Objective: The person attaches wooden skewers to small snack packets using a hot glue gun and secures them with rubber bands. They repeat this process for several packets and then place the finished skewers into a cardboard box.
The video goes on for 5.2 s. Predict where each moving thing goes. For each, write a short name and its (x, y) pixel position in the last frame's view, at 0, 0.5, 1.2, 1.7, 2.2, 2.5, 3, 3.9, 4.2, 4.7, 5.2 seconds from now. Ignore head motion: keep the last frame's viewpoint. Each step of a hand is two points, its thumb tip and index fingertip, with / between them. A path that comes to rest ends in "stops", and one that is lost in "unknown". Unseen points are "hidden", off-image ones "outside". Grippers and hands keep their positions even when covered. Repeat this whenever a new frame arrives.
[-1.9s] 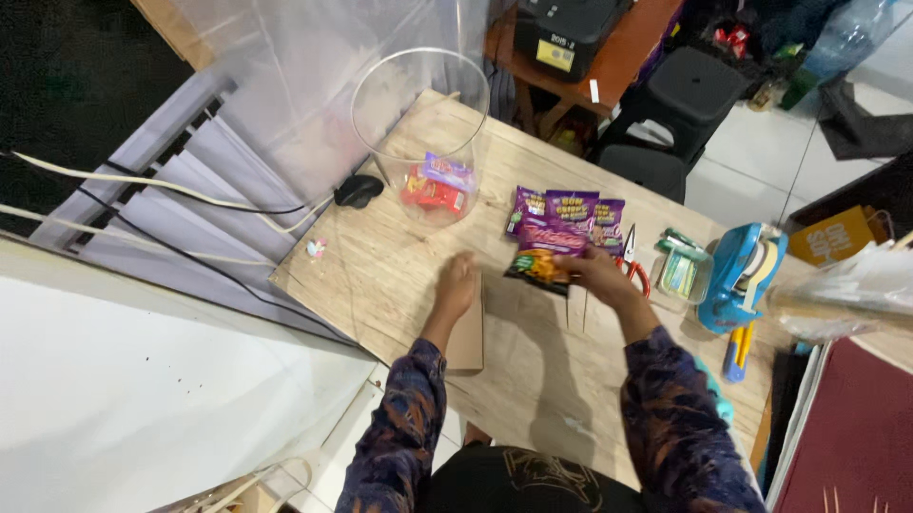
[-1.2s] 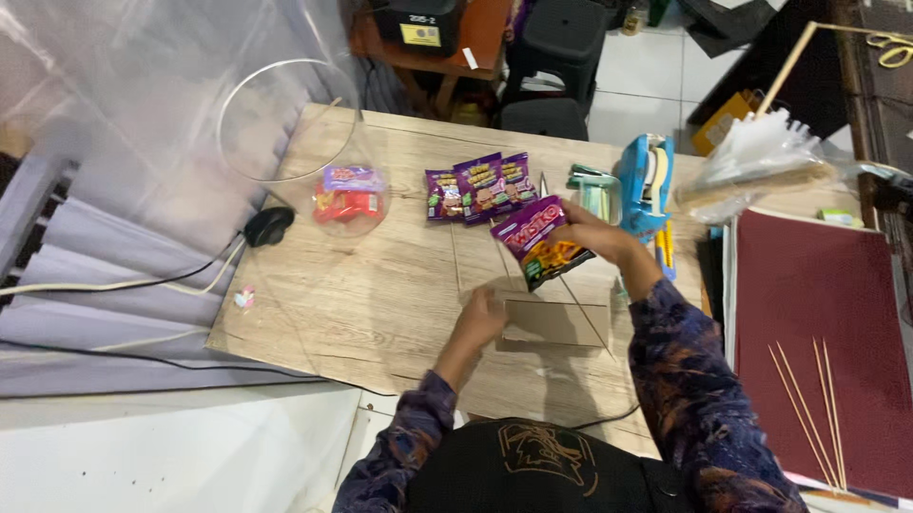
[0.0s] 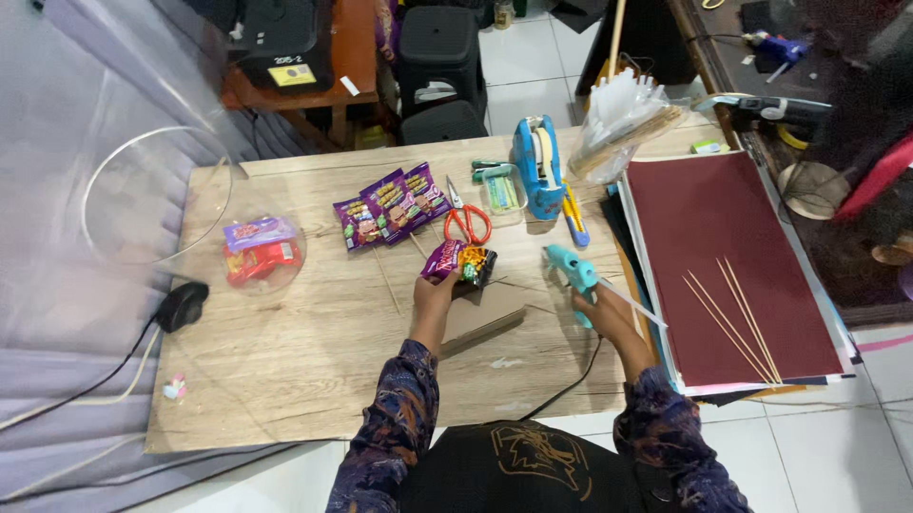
purple and black Twistko snack packet on a skewer: (461, 264) (474, 261) (474, 261) (460, 266) (482, 257) (420, 268) (369, 307) (388, 292) stops
narrow brown cardboard box: (482, 316) (482, 316) (482, 316) (469, 318) (500, 300) (500, 300) (514, 295) (539, 267) stops
teal hot glue gun: (573, 274) (410, 291) (322, 336) (327, 329) stops
left hand: (465, 269)/(434, 277) (430, 363)/(427, 343) (268, 469)/(251, 462) (456, 342)/(440, 321) (471, 267)/(481, 269) (434, 262)/(416, 260) (373, 300)/(361, 307) (399, 290)/(377, 288) (399, 285)/(374, 281) stops
right hand: (563, 295)/(581, 291) (407, 319)/(437, 297) (339, 369)/(357, 323) (464, 272)/(468, 243) (505, 270)/(515, 214) (475, 273)/(502, 207) (519, 322)/(498, 275) (551, 299)/(545, 247) (550, 298)/(544, 247) (551, 300)/(542, 250) (548, 301)/(537, 253)

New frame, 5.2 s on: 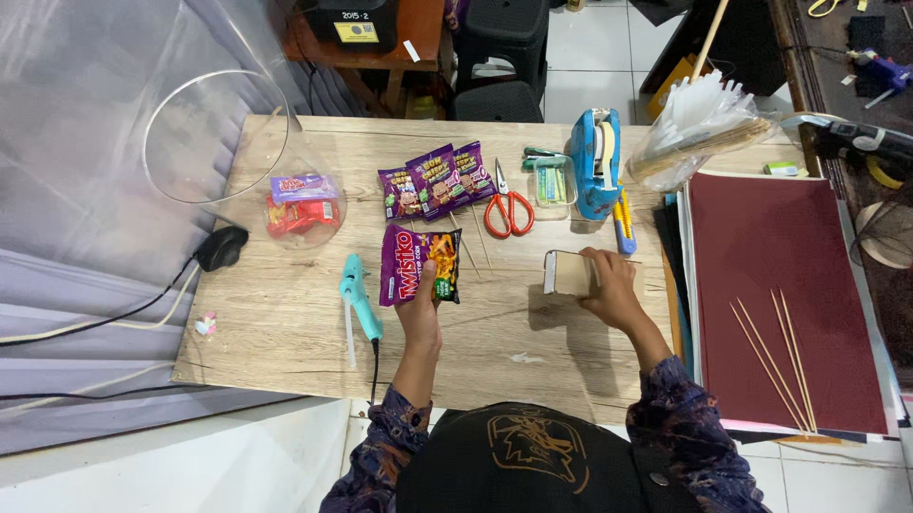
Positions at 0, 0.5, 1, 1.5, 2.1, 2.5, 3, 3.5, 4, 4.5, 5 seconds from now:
purple and black Twistko snack packet on a skewer: (421, 265) (422, 265) (431, 267) (439, 265) (472, 268) (475, 270) (482, 253) (479, 262) (473, 261) (492, 242) (492, 242)
narrow brown cardboard box: (578, 274) (573, 278) (575, 280) (574, 282) (554, 282) (553, 285) (544, 285) (545, 294) (541, 299) (541, 299) (572, 309)
left hand: (432, 260)/(407, 252) (438, 265)/(409, 254) (446, 263)/(424, 258) (450, 263)/(432, 257) (483, 261)/(468, 258) (488, 269)/(473, 263) (508, 278)/(479, 278) (502, 289)/(466, 284) (502, 292)/(473, 285) (445, 277)/(426, 274) (435, 202)/(413, 193)
right hand: (582, 304)/(580, 253) (578, 307)/(573, 258) (577, 308)/(575, 258) (575, 308)/(570, 258) (544, 310)/(540, 257) (542, 309)/(536, 259) (539, 312)/(550, 261) (523, 314)/(542, 243) (507, 257)/(527, 253) (525, 324)/(551, 269) (559, 338)/(582, 289)

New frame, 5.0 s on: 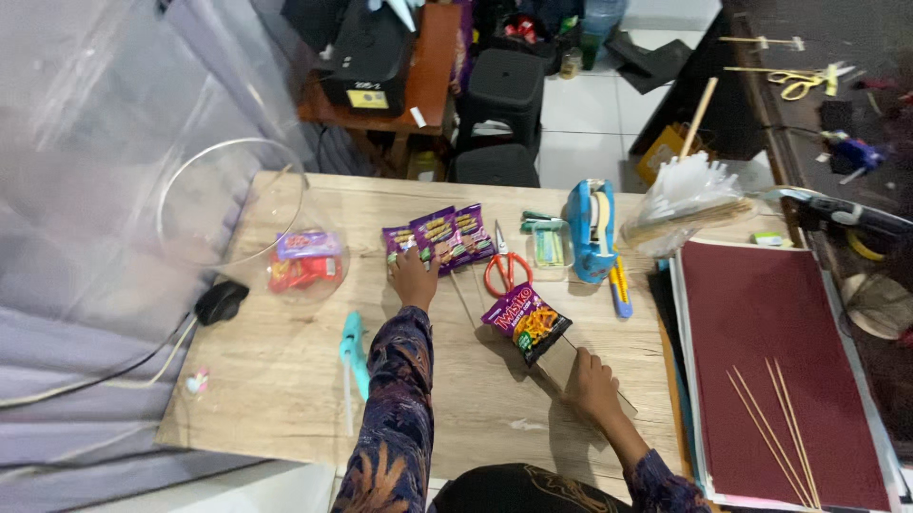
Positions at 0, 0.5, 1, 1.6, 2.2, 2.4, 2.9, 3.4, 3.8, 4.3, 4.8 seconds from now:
purple and black Twistko snack packet on a skewer: (526, 322) (526, 322) (615, 314) (598, 328) (577, 330) (567, 329) (537, 335) (523, 335) (511, 338) stops
narrow brown cardboard box: (569, 368) (583, 375) (596, 351) (583, 344) (583, 350) (584, 351) (585, 338) (576, 340) (571, 342) stops
small purple snack packet on a skewer: (438, 238) (429, 243) (447, 273) (452, 260) (445, 262) (440, 265) (435, 302) (435, 308) (438, 310) stops
left hand: (436, 259)/(415, 250) (447, 253)/(422, 252) (485, 304)/(449, 278) (487, 292)/(453, 264) (480, 294)/(442, 268) (474, 293)/(435, 270) (456, 306)/(443, 308) (448, 317)/(439, 323) (456, 309)/(447, 317) (467, 312)/(455, 314) (458, 311)/(453, 315)
right hand: (558, 399)/(580, 349) (572, 403)/(588, 351) (605, 388)/(609, 329) (584, 383)/(587, 315) (583, 386)/(571, 315) (582, 385)/(568, 322) (590, 373)/(586, 318) (581, 372)/(576, 319) (580, 371)/(573, 320) stops

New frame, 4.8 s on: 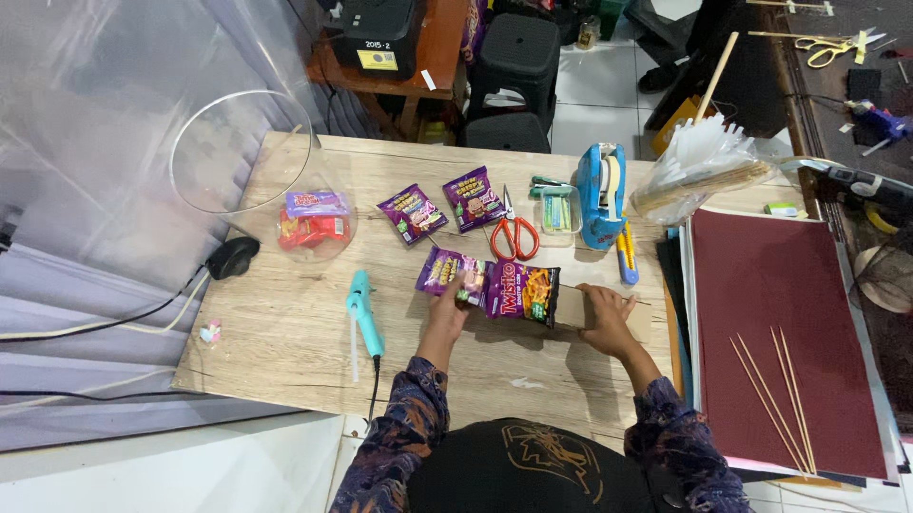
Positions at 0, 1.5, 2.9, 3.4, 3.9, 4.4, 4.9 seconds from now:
left hand: (467, 272)/(462, 278) (480, 279)/(474, 277) (493, 286)/(477, 280) (436, 297)/(450, 314) (505, 326)/(493, 288) (443, 266)/(408, 279) (482, 282)/(472, 276)
right hand: (580, 335)/(577, 286) (575, 333)/(576, 283) (559, 338)/(566, 288) (549, 342)/(566, 277) (558, 340)/(557, 286) (562, 344)/(562, 288) (555, 341)/(560, 285)

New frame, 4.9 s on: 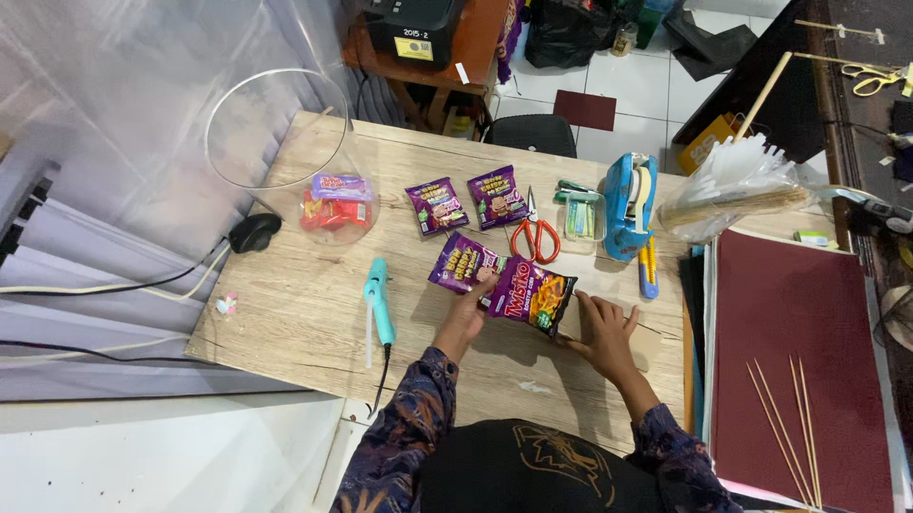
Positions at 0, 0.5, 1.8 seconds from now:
narrow brown cardboard box: (581, 325) (581, 326) (586, 359)
small purple snack packet on a skewer: (466, 266) (467, 266) (482, 249)
right hand: (567, 344)/(578, 288) (564, 351)/(581, 290) (574, 348)/(575, 322)

